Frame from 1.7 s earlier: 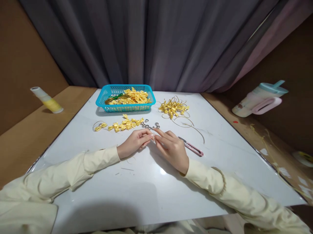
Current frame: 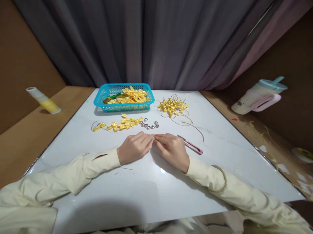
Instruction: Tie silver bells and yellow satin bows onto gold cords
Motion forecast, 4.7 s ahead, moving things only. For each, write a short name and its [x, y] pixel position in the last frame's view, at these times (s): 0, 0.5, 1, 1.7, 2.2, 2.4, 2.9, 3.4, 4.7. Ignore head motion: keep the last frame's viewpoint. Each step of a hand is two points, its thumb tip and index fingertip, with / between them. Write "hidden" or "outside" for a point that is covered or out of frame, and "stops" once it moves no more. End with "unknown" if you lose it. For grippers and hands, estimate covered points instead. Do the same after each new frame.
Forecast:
thin gold cord: [153, 137] [153, 135] [157, 131] hidden hidden hidden [157, 134] [158, 136] [159, 137]
left hand: [151, 143]/[155, 137] [153, 136]/[152, 142] [158, 131]/[155, 138] [157, 132]/[158, 140] [155, 131]/[156, 137] [155, 131]/[157, 136] [158, 131]/[160, 134] [157, 138]/[161, 141] [161, 137]/[160, 141]
right hand: [157, 140]/[150, 139] [159, 137]/[154, 135] [162, 134]/[159, 131] [158, 137]/[160, 139] [158, 137]/[161, 141] [158, 137]/[162, 143] [160, 138]/[160, 141] [159, 136]/[161, 144] [158, 141]/[156, 143]

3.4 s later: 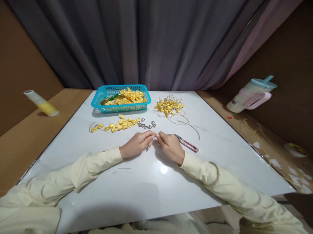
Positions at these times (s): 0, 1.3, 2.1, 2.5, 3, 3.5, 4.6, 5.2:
right hand: [156, 135]/[158, 143] [155, 140]/[153, 143] [157, 140]/[161, 145] [156, 139]/[153, 141] [155, 139]/[158, 144] [159, 138]/[155, 140] [159, 137]/[153, 135] [159, 138]/[154, 137]

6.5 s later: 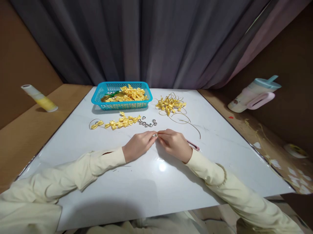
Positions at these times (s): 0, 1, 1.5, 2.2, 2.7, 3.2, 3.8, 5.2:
right hand: [161, 138]/[156, 139] [160, 138]/[155, 139] [160, 137]/[155, 138] [158, 137]/[156, 140] [164, 136]/[161, 134] [161, 136]/[158, 135] stops

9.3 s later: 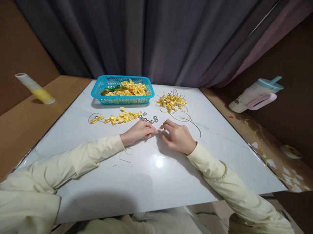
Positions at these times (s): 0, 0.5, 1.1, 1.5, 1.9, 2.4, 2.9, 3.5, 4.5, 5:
small silver bell: [160, 130] [160, 131] [158, 132] hidden hidden hidden [163, 136] hidden hidden hidden
left hand: [156, 132]/[157, 135] [157, 132]/[156, 135] [158, 133]/[156, 136] [159, 135]/[158, 138] [159, 136]/[161, 137] [155, 132]/[158, 130] [158, 128]/[158, 130] [164, 136]/[159, 140] [163, 135]/[159, 142] [165, 136]/[156, 143]
right hand: [163, 133]/[161, 130] [162, 130]/[161, 131] [158, 134]/[157, 131] [157, 134]/[160, 136] [160, 135]/[161, 138] [163, 134]/[161, 137] [165, 134]/[162, 137] [163, 139]/[164, 144] [161, 140]/[157, 138] [162, 138]/[162, 144]

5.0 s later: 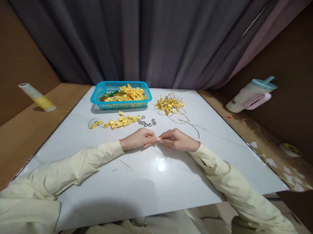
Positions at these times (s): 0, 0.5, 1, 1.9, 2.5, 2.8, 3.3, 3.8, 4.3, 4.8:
thin gold cord: hidden [156, 138] [156, 138] [155, 136] [155, 137] [157, 132] [140, 109] [156, 135] [169, 134] [177, 145]
left hand: [163, 139]/[155, 145] [161, 137]/[155, 143] [161, 136]/[156, 142] [158, 135]/[155, 140] [160, 137]/[154, 141] [160, 133]/[154, 138] [152, 140]/[146, 149] [154, 158]/[151, 164] [153, 166]/[148, 172] [161, 195]/[155, 180]
right hand: [160, 141]/[161, 147] [162, 142]/[159, 146] [160, 142]/[155, 145] [164, 141]/[156, 137] [161, 142]/[158, 145] [163, 135]/[158, 140] [144, 90]/[128, 108] [175, 89]/[172, 94] [184, 104]/[183, 107] [173, 123]/[184, 128]

